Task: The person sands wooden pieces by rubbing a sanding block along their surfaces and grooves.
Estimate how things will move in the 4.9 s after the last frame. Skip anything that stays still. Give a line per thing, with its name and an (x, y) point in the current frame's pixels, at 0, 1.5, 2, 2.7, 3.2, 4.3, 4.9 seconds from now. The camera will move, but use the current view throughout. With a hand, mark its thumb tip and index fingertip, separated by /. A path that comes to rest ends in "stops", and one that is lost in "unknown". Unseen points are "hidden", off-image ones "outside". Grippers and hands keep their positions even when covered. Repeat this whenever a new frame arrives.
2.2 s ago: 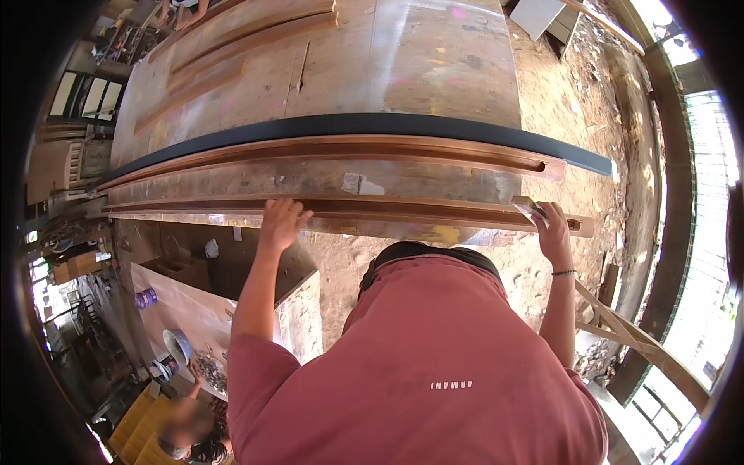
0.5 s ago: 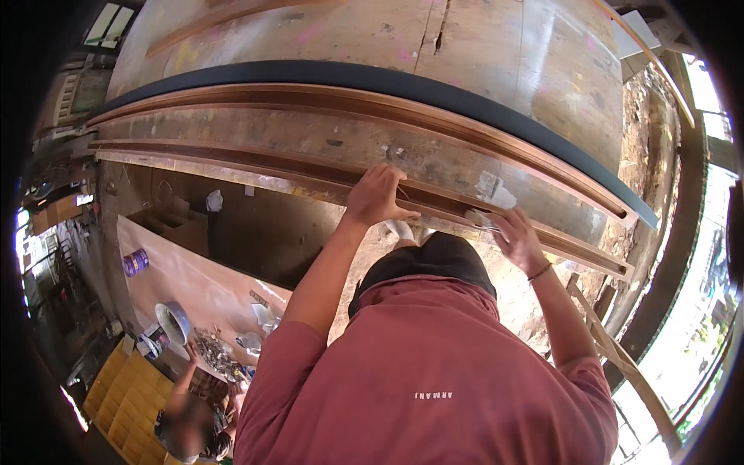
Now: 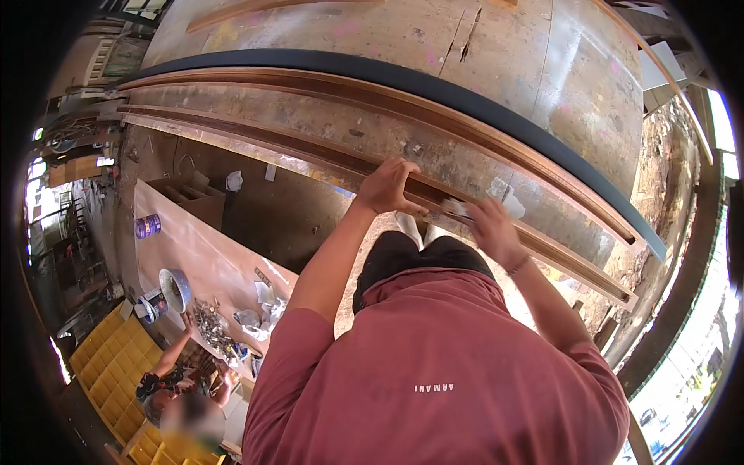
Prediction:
sanding block: (458, 209) (343, 164) (330, 158) (346, 162) (305, 150) (252, 134) (257, 136)
long grooved wooden rail: (360, 166) (270, 139) (277, 138) (220, 129) (207, 124) (213, 121) (223, 123)
left hand: (423, 210)/(415, 169) (328, 171)/(319, 136) (332, 173)/(323, 136) (256, 149)/(248, 117) (239, 144)/(235, 117) stops
right hand: (466, 222)/(463, 205) (354, 178)/(349, 163) (347, 172)/(346, 159) (354, 172)/(351, 152) (310, 158)/(309, 141) (260, 141)/(256, 128) (267, 141)/(265, 127)

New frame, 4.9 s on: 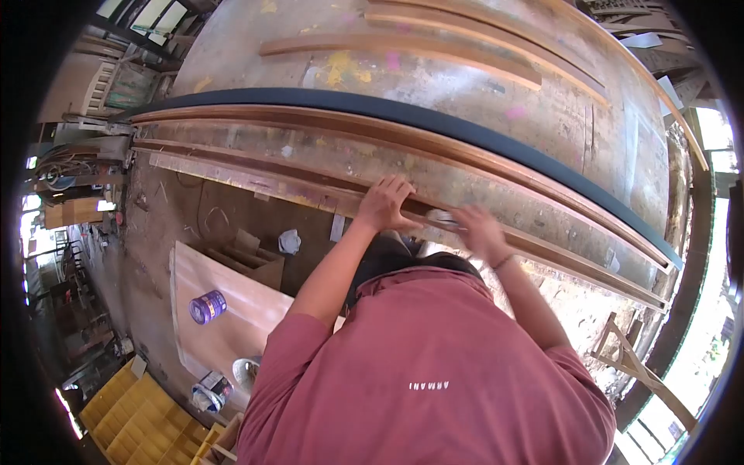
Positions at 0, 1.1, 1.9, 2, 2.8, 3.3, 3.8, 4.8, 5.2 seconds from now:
sanding block: (442, 219) (392, 202) (376, 197) (367, 193) (359, 192) (320, 183) (277, 171) (218, 159) (222, 159)
long grooved wooden rail: (384, 195) (302, 179) (303, 177) (304, 175) (289, 172) (259, 165) (249, 162) (227, 160) (220, 158)
left hand: (419, 225)/(411, 192) (322, 197)/(312, 167) (321, 199)/(312, 169) (321, 197)/(311, 168) (294, 187)/(287, 158) (257, 179)/(254, 154) (238, 174)/(237, 150) (217, 170)/(214, 146) (213, 168)/(209, 145)
right hand: (457, 226)/(454, 210) (397, 211)/(394, 193) (385, 206)/(381, 192) (375, 203)/(371, 189) (361, 202)/(356, 188) (326, 189)/(322, 175) (281, 179)/(278, 165) (226, 165)/(222, 154) (229, 165)/(224, 154)

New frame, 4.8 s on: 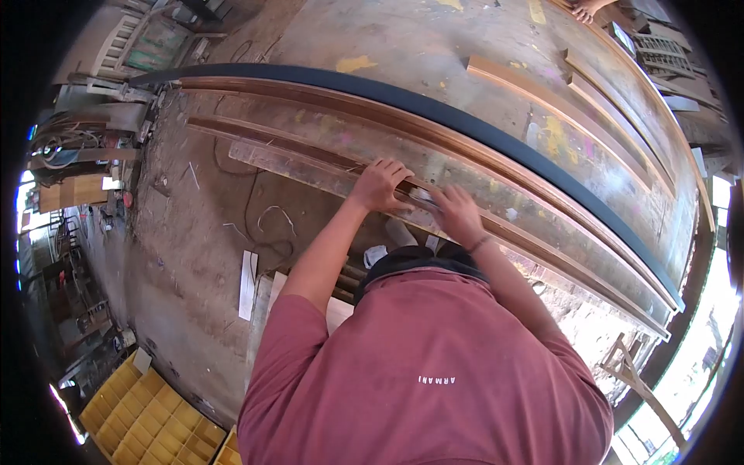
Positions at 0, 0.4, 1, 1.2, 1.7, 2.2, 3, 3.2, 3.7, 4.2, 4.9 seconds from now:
sanding block: (422, 198) (433, 201) (391, 184) (407, 191) (373, 178) (318, 156) (262, 139) (214, 127) (202, 123) (181, 120) (183, 121)
long grooved wooden rail: (436, 202) (420, 194) (400, 186) (373, 173) (341, 163) (339, 162) (278, 138) (259, 133) (244, 126) (264, 129) (241, 120)
left hand: (410, 208)/(411, 175) (399, 202)/(400, 170) (376, 193)/(377, 163) (354, 185)/(354, 154) (320, 172)/(318, 141) (299, 162)/(296, 133) (223, 140)/(223, 117) (213, 137)/(212, 114) (197, 134)/(195, 107) (208, 137)/(212, 137) (185, 134)/(201, 118)
right hand: (437, 210)/(435, 195) (444, 213)/(441, 198) (401, 195)/(397, 179) (415, 201)/(413, 185) (382, 186)/(376, 168) (329, 166)/(325, 152) (268, 146)/(264, 132) (221, 134)/(220, 124) (207, 130)/(205, 119) (185, 125)/(184, 116) (186, 126)/(185, 117)

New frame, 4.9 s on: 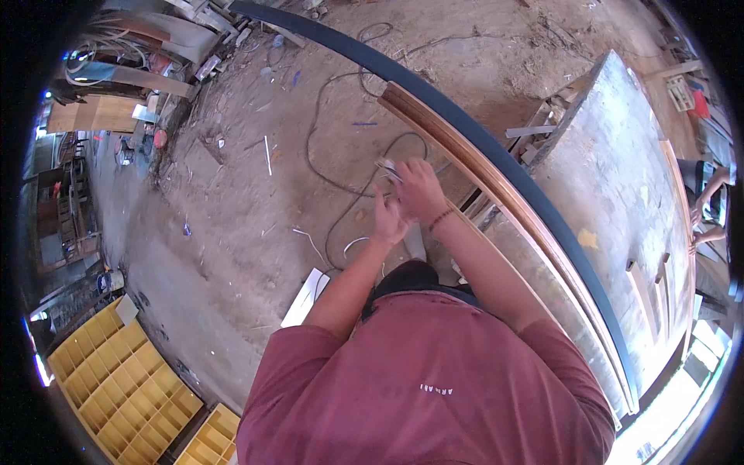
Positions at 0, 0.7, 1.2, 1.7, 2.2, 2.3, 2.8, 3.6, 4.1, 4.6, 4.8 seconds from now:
sanding block: (389, 170) (506, 235) (538, 274) (564, 317) (579, 339) (581, 340) (579, 298) (494, 236) (478, 215) (417, 188) (415, 186)
long grooved wooden rail: (514, 266) (533, 299) (542, 315) (558, 337) (517, 289) (517, 289) (517, 289) (517, 289) (517, 289) (520, 283) (519, 278)
left hand: (375, 183)/(415, 179) (435, 207)/(404, 173) (457, 239)/(436, 219) (506, 296)/(497, 278) (557, 339)/(548, 330) (571, 338)/(559, 338) (529, 332)/(519, 335) (464, 258)/(463, 266) (329, 205)/(327, 202) (378, 176)/(416, 171) (382, 176)/(416, 170)
right hand: (393, 182)/(396, 167) (507, 239)/(514, 232) (537, 278)/(545, 271) (568, 319)/(566, 314) (586, 340)/(583, 330) (588, 342)/(585, 329) (583, 301)/(580, 290) (506, 236)/(497, 223) (482, 222)/(496, 210) (422, 201)/(426, 176) (420, 201)/(423, 176)

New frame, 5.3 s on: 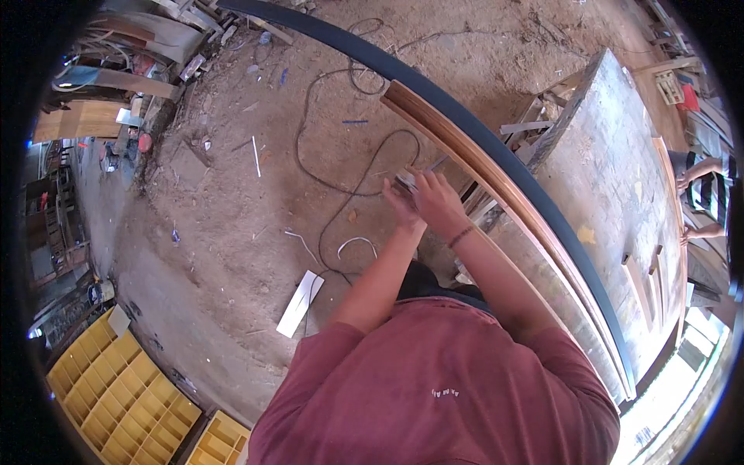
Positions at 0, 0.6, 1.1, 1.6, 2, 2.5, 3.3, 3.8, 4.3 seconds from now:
sanding block: (407, 181) (434, 202) (422, 195) (405, 182) (406, 185) (411, 189) (430, 202) (438, 208) (461, 230)
long grooved wooden rail: (523, 272) (523, 279) (521, 279) (523, 283) (524, 279) (523, 276) (521, 277) (528, 291) (529, 296)
right hand: (415, 192)/(417, 179) (439, 215)/(442, 203) (429, 205)/(431, 189) (415, 192)/(415, 178) (418, 196)/(416, 179) (419, 198)/(421, 180) (439, 216)/(438, 199) (446, 222)/(447, 209) (469, 248)/(474, 239)

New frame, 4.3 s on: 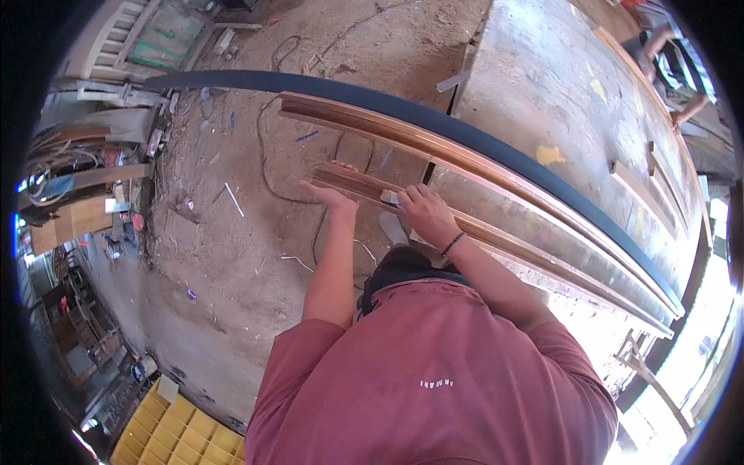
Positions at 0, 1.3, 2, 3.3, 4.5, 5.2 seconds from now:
sanding block: (392, 199) (503, 244) (474, 230) (526, 254) (561, 273) (561, 272)
long grooved wooden rail: (502, 242) (537, 262) (537, 259) (569, 274) (565, 276) (580, 280)
left hand: (300, 184)/(334, 163) (472, 248)/(468, 215) (471, 248)/(468, 216) (519, 265)/(524, 242) stops
right hand: (407, 213)/(408, 203) (510, 256)/(510, 246) (490, 245)/(489, 235) (534, 268)/(535, 250) (564, 283)/(569, 271) (565, 283)/(568, 269)

